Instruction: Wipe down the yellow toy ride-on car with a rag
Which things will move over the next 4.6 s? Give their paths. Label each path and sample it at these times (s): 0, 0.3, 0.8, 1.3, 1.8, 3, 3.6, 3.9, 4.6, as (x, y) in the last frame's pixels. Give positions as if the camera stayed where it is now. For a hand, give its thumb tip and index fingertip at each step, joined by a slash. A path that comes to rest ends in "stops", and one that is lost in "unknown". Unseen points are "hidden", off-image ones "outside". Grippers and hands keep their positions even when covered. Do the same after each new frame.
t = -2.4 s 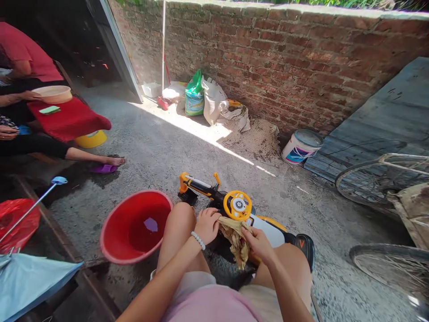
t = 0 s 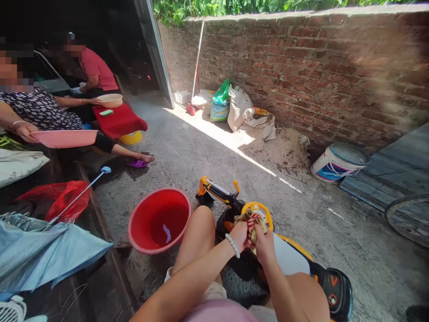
yellowish patterned rag: (253, 225) (255, 216) (247, 222) (252, 201) (267, 220) (265, 232) (264, 221) (255, 227) (266, 213)
right hand: (252, 220)/(251, 223) (246, 229)/(249, 212) (249, 221)/(245, 216) (238, 209)/(238, 206) (265, 216)/(268, 211) (265, 242)/(261, 231) (257, 229)/(259, 222) (253, 237)/(249, 231) (265, 219)/(263, 209)

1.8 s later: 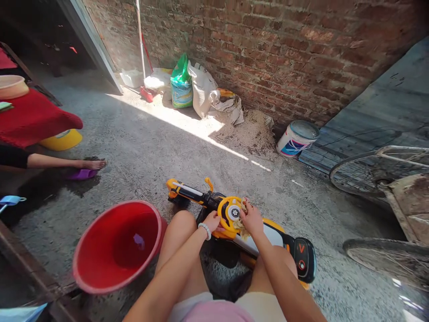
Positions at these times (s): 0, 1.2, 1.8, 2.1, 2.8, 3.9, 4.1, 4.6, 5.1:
yellowish patterned rag: (244, 212) (243, 226) (241, 214) (233, 223) (243, 205) (233, 228) (248, 221) (247, 212) (251, 238)
left hand: (223, 217)/(222, 215) (223, 215)/(223, 216) (220, 215)/(223, 214) (221, 215)/(223, 215) (221, 216)/(223, 214) (217, 207)/(219, 209) (223, 214)/(222, 212) stops
right hand: (241, 209)/(244, 202) (244, 237)/(239, 226) (235, 225)/(237, 216) (232, 236)/(227, 229) (242, 212)/(239, 201) (235, 245)/(227, 232) (248, 231)/(242, 217) (240, 224)/(240, 212) (255, 221)/(250, 213)

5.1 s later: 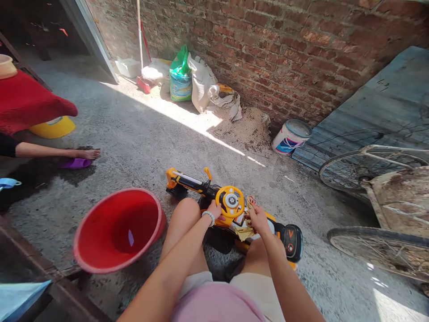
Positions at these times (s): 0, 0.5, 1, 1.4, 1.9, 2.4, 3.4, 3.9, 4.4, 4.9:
yellowish patterned rag: (245, 224) (237, 205) (251, 202) (242, 202) (240, 231) (231, 188) (298, 240) (309, 234) (300, 250) (297, 237)
right hand: (249, 209)/(245, 202) (233, 213)/(233, 208) (242, 202)/(238, 197) (238, 205)/(240, 199) (239, 215)/(239, 205) (229, 189)/(228, 184) (297, 242)/(302, 235) (285, 223)/(286, 224) (282, 254)/(280, 254) (295, 239)/(303, 235)

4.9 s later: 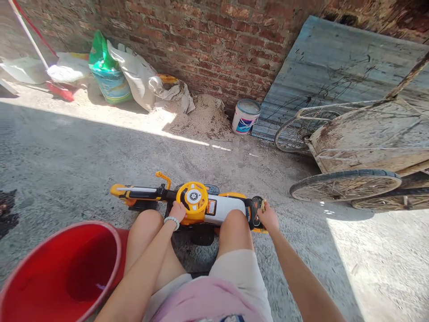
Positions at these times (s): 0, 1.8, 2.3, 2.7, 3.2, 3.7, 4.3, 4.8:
yellowish patterned rag: (262, 207) (220, 203) (239, 209) (221, 201) (195, 188) (206, 220) (178, 215) (167, 201)
right hand: (260, 209)/(267, 204) (209, 206)/(210, 196) (220, 210)/(231, 206) unknown

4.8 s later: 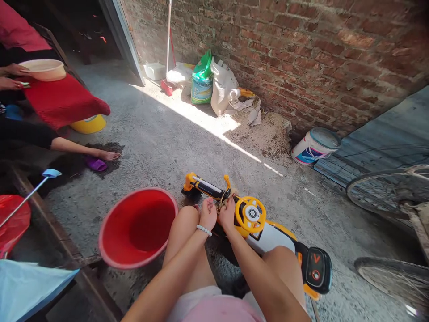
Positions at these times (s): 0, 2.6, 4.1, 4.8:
yellowish patterned rag: (223, 201) (232, 235) (230, 222) hidden
right hand: (223, 207)/(227, 196) (240, 240)/(236, 232) (219, 220)/(216, 211) unknown

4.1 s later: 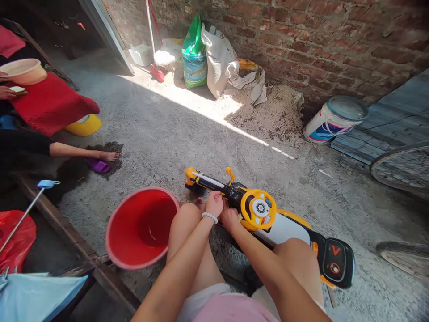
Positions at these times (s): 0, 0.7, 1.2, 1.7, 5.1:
yellowish patterned rag: (235, 216) hidden hidden (244, 236) (269, 222)
left hand: (219, 199)/(220, 194) (229, 210)/(228, 204) (244, 213)/(244, 214) (238, 209)/(236, 206) (242, 215)/(240, 195)

